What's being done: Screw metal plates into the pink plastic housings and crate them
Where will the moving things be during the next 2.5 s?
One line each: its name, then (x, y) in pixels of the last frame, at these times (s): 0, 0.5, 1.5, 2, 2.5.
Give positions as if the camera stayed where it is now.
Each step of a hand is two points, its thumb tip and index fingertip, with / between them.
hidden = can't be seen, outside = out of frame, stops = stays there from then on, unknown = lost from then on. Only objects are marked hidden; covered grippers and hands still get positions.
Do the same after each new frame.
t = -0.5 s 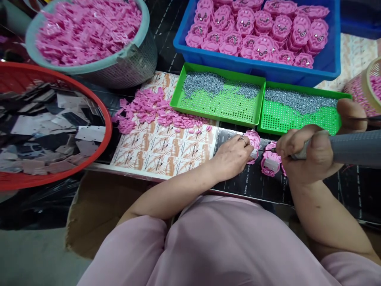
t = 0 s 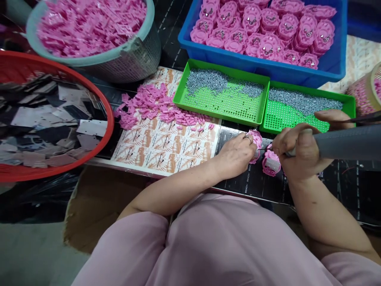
grey electric screwdriver: (336, 145) (362, 145) (366, 153) hidden hidden
right hand: (302, 132)/(292, 152) (324, 131)/(310, 141) (322, 141)/(356, 113) unknown

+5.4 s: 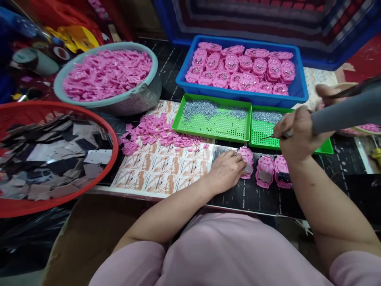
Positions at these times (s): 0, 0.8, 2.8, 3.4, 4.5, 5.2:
grey electric screwdriver: (330, 118) (306, 114) (287, 168) (347, 122) hidden (281, 157)
right hand: (299, 106)/(314, 90) (271, 113)/(284, 101) (263, 162)/(263, 157) (320, 109)/(313, 112) unknown

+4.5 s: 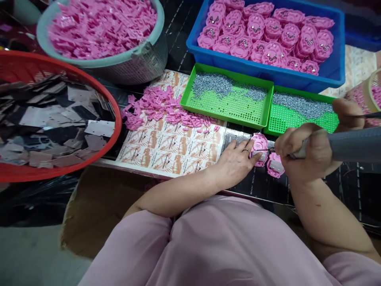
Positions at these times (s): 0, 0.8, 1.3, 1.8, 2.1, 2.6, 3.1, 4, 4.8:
pink housing with grey plate: (260, 149) (260, 149) (257, 154) (258, 149) (234, 159) (200, 162) (193, 162) (186, 167) (186, 167)
pink housing with grey plate: (275, 164) (275, 164) (275, 164) (279, 161) (255, 166) (222, 168) (215, 169) (208, 170) (208, 170)
pink housing with black plate: (297, 165) (297, 165) (297, 165) (297, 165) (271, 169) (239, 175) stops
pink housing with black plate: hidden hidden (316, 166) (324, 174) (293, 170) (259, 176) stops
left hand: (250, 160)/(260, 153) (253, 161)/(260, 154) (250, 165)/(255, 155) (280, 183)/(292, 162) (254, 185)/(264, 169) (222, 187)/(230, 167) (215, 187)/(220, 169) (214, 188)/(219, 170) (211, 186)/(214, 168)

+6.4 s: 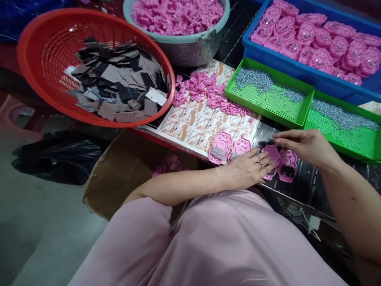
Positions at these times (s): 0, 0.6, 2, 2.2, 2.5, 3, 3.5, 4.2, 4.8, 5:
pink housing with black plate: (270, 160) (265, 162) (262, 154) (263, 153) (262, 162) stops
pink housing with black plate: (288, 165) (288, 165) (288, 176) (288, 174) (290, 167) (293, 167) (289, 172) (272, 180) stops
left hand: (266, 179)/(274, 165) (260, 175)/(267, 165) (277, 176)/(284, 170) (276, 176)/(282, 170) (280, 184)/(287, 169) (278, 181)/(285, 170) (278, 177)/(286, 172) (212, 108)/(210, 103) (204, 113)/(205, 107) (202, 111)/(206, 107)
right hand: (274, 139)/(271, 137) (258, 143)/(262, 142) (256, 118)/(252, 118) (259, 119)/(256, 119) (288, 134)/(287, 132) (281, 147)/(281, 149) (280, 151)/(284, 143) (294, 149)/(296, 146) (227, 124)/(227, 121) (214, 117)/(213, 117)

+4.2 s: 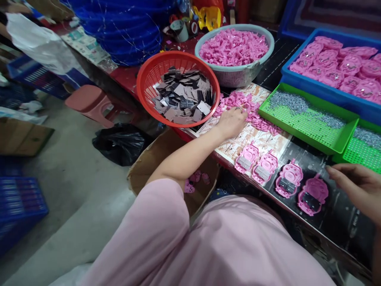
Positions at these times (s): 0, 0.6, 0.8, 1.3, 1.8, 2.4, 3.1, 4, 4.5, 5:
left hand: (245, 121)/(243, 116) (237, 124)/(238, 119) (235, 123)/(239, 119) (247, 125)/(250, 125) (263, 137)/(259, 143) (247, 158)/(251, 157) (249, 148)/(251, 146) (275, 170)/(265, 176) (257, 164)/(264, 158) (259, 174)/(266, 175)
right hand: (328, 174)/(331, 172) (258, 137)/(257, 134) (245, 129)/(244, 129) (266, 133)/(265, 129) (265, 144)/(264, 138) (254, 149)/(255, 149) (254, 149)/(256, 150) (280, 176)/(277, 166) (282, 162)/(280, 157) (272, 162)/(274, 159)

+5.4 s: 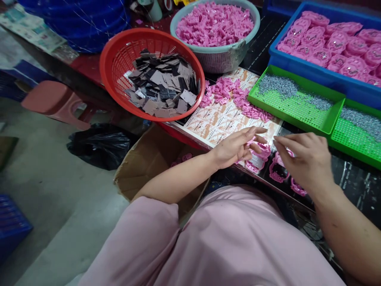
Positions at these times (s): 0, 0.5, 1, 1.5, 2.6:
left hand: (255, 130)/(268, 133) (282, 138)/(303, 142) (287, 156)/(302, 138) (278, 174)/(283, 173) (240, 107)/(243, 107)
right hand: (274, 146)/(273, 142) (283, 159)/(291, 153) (305, 162)/(306, 152) (290, 155)/(286, 152) (307, 154)/(311, 152)

